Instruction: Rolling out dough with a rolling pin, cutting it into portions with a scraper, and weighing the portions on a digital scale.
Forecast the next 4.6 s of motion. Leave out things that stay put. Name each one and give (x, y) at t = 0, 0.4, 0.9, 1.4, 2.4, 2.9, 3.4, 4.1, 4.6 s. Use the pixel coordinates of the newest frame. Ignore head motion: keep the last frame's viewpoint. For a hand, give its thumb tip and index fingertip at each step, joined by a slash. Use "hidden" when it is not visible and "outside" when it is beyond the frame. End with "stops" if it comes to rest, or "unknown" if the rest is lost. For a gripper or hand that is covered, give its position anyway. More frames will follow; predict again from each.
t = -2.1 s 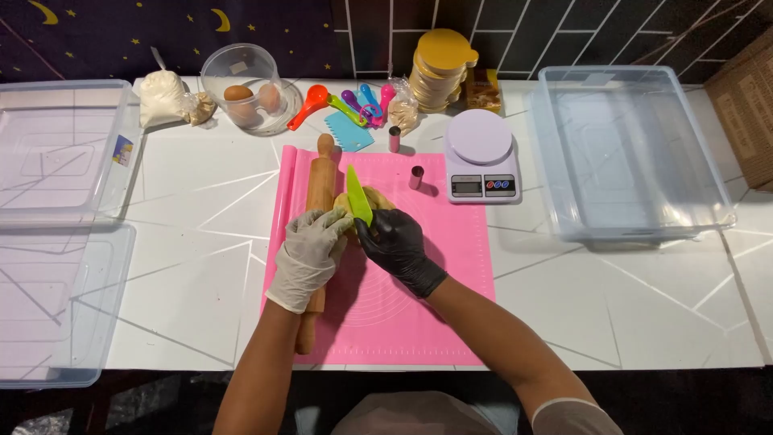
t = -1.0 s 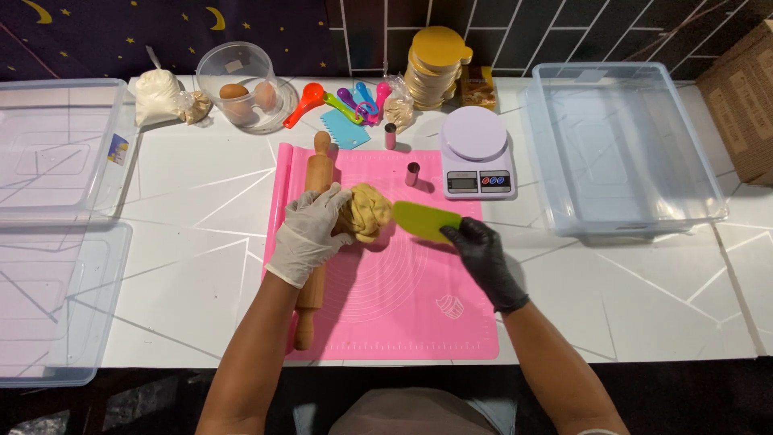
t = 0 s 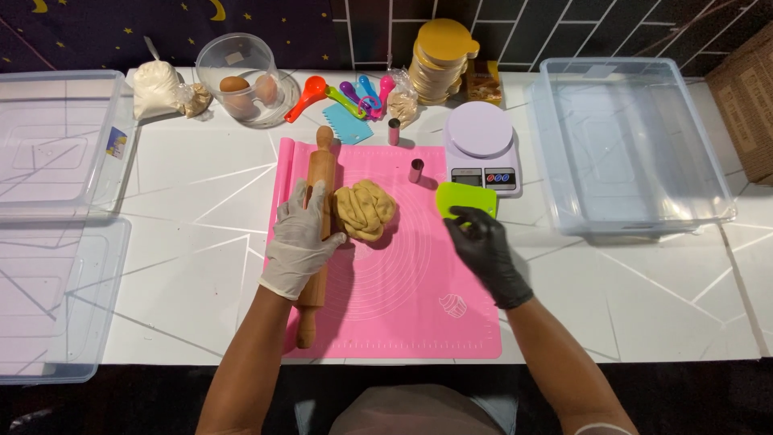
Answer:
lump of yellow dough: (365, 210) (358, 208) (415, 298) (423, 290) stops
wooden rolling pin: (316, 232) (317, 230) (318, 230) (314, 228) (437, 299) (436, 279) (439, 293) (442, 311) (438, 279)
left hand: (343, 238)/(322, 182) (339, 249)/(305, 197) (340, 244)/(294, 205) (346, 262)/(307, 220) (384, 308)/(363, 295) (391, 280)/(376, 257) (399, 306)/(378, 273) (399, 329)/(383, 286) (394, 269)/(372, 260)
right hand: (437, 226)/(442, 211) (349, 231)/(357, 183) (427, 314)/(406, 279) (456, 296)/(428, 268) (483, 316)/(494, 277) (480, 283)/(501, 272) (503, 285)/(497, 271) (495, 318)/(502, 293) (483, 264)/(507, 268)

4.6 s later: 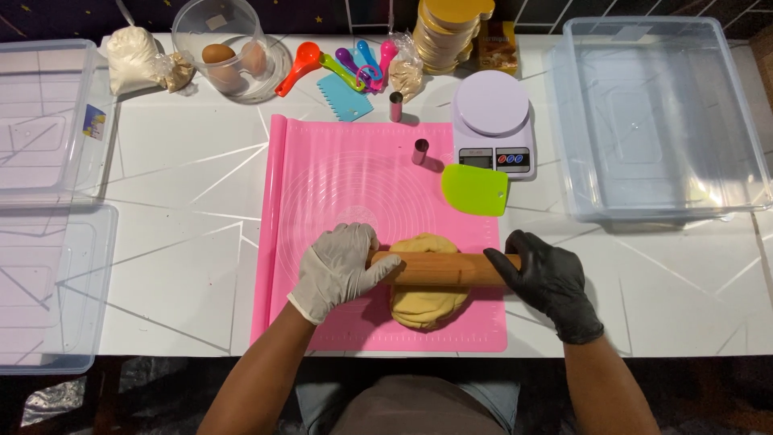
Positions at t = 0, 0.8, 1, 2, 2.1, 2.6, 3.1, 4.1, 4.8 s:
wooden rolling pin: (442, 269) (445, 275) (445, 284) (427, 306) (426, 303) (430, 280) (432, 268) (433, 241) (429, 221)
left hand: (395, 259)/(372, 248) (386, 263)/(380, 248) (395, 303)/(380, 258) (392, 342)/(370, 285) (384, 337)/(372, 284) (385, 299)/(372, 266) (387, 295)/(388, 246) (385, 242)/(381, 218) (385, 198)/(366, 206)
right hand: (491, 253)/(516, 257) (497, 266)/(506, 258) (489, 295)/(502, 259) (468, 322)/(486, 289) (467, 313)/(486, 283) (473, 286)/(488, 261) (483, 262)/(493, 257) (475, 260)/(483, 226) (463, 229)/(481, 206)

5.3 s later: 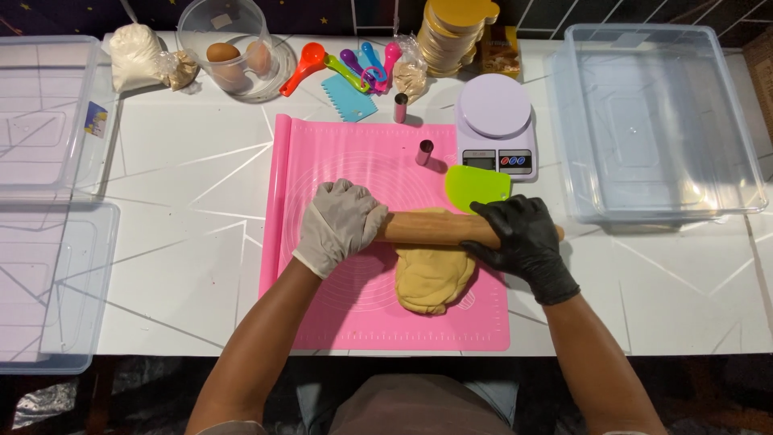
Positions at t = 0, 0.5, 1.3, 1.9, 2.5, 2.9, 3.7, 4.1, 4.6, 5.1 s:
wooden rolling pin: (436, 228) (435, 255) (439, 288) (439, 309) (438, 332) (438, 325) (440, 284) (444, 272) (439, 250) (439, 237)
left hand: (384, 211)/(370, 215) (386, 272)/(379, 240) (387, 303)/(380, 270) (365, 316)/(372, 295) (383, 336)/(392, 337) (389, 340)/(383, 327) (402, 313)/(386, 267) (398, 294)/(388, 263) (404, 283)/(398, 236) (399, 247)/(394, 218)
right hand: (466, 245)/(474, 208) (491, 237)/(494, 233) (487, 302)/(501, 275) (487, 327)/(496, 301) (485, 347)/(501, 324) (487, 336)/(496, 310) (486, 255)/(503, 270) (483, 278)/(497, 255) (473, 260)/(496, 234) (475, 253)/(490, 222)

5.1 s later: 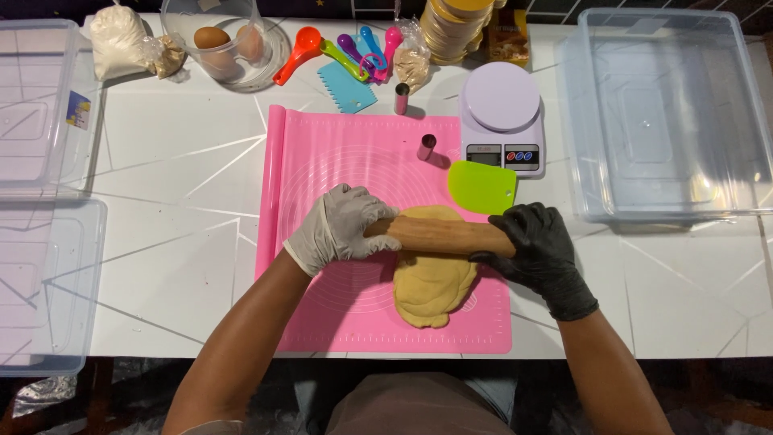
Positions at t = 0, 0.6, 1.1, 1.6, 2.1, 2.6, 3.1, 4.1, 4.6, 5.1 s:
wooden rolling pin: (440, 237) (442, 218) (438, 218) (442, 246) (438, 268) (440, 278) (438, 297) (439, 328) (440, 292) (439, 263)
left hand: (398, 247)/(393, 217) (396, 195)/(377, 195) (392, 194)/(380, 195) (392, 254)/(395, 221) (396, 278)/(389, 240) (398, 298)/(391, 261) (397, 311)/(397, 273) (405, 351)/(400, 334) (403, 280)/(396, 263) (393, 211)/(384, 205)
right hand: (476, 252)/(493, 221) (469, 231)/(497, 201) (473, 232)/(483, 192) (489, 233)/(492, 226) (486, 269)/(490, 244) (480, 271)/(492, 252) (479, 313)/(491, 276) (476, 337)/(497, 307) (470, 295)/(488, 249) (479, 231)/(495, 228)

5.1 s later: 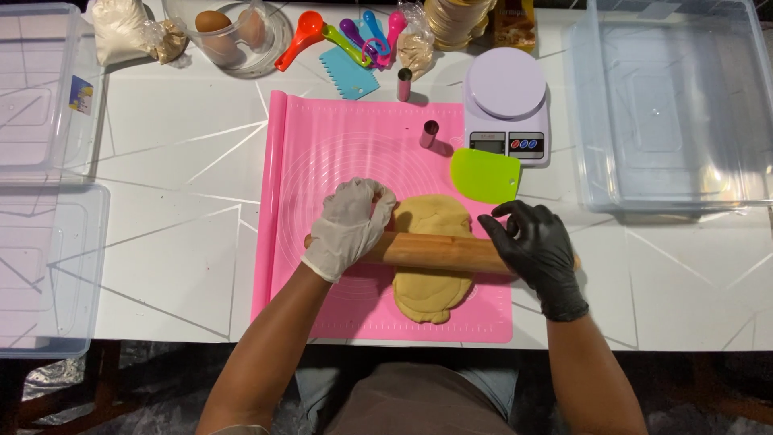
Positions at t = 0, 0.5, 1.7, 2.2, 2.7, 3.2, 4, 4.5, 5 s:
wooden rolling pin: (441, 253) (442, 233) (444, 206) (445, 206) (445, 224) (444, 252) (442, 279) (440, 298) (441, 317)
left hand: (395, 199)/(386, 194) (378, 156)/(374, 167) (373, 104)/(362, 126) (364, 101)/(358, 123) (371, 144)/(370, 154) (396, 209)/(389, 191) (397, 272)/(391, 253) (400, 309)/(395, 273) (401, 332)/(392, 307)
right hand: (482, 221)/(498, 218) (522, 171)/(522, 189) (547, 113)/(538, 128) (550, 116)/(541, 135) (525, 158)/(525, 174) (489, 224)/(499, 215) (484, 291)/(493, 260) (480, 316)/(496, 283) (482, 324)/(502, 306)

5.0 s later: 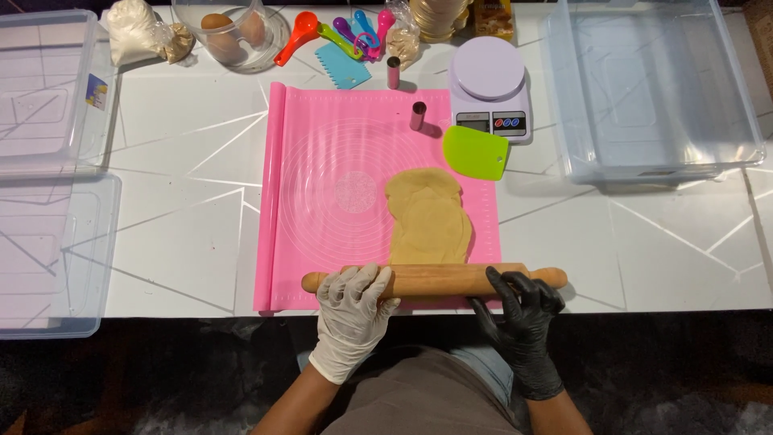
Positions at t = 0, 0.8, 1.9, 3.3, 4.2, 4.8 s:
wooden rolling pin: (435, 280) (434, 232) (430, 205) (504, 177) (523, 182) (512, 190)
left hand: (397, 294)/(387, 270) (394, 207)/(381, 174) (380, 138)/(363, 129) (415, 181)/(408, 150) (428, 229)/(436, 218) (430, 229)/(433, 200)
right hand: (475, 290)/(492, 268) (471, 216)/(487, 172) (473, 158)/(489, 131) (525, 236)/(558, 204) (546, 249)/(574, 216) (540, 257)/(565, 223)

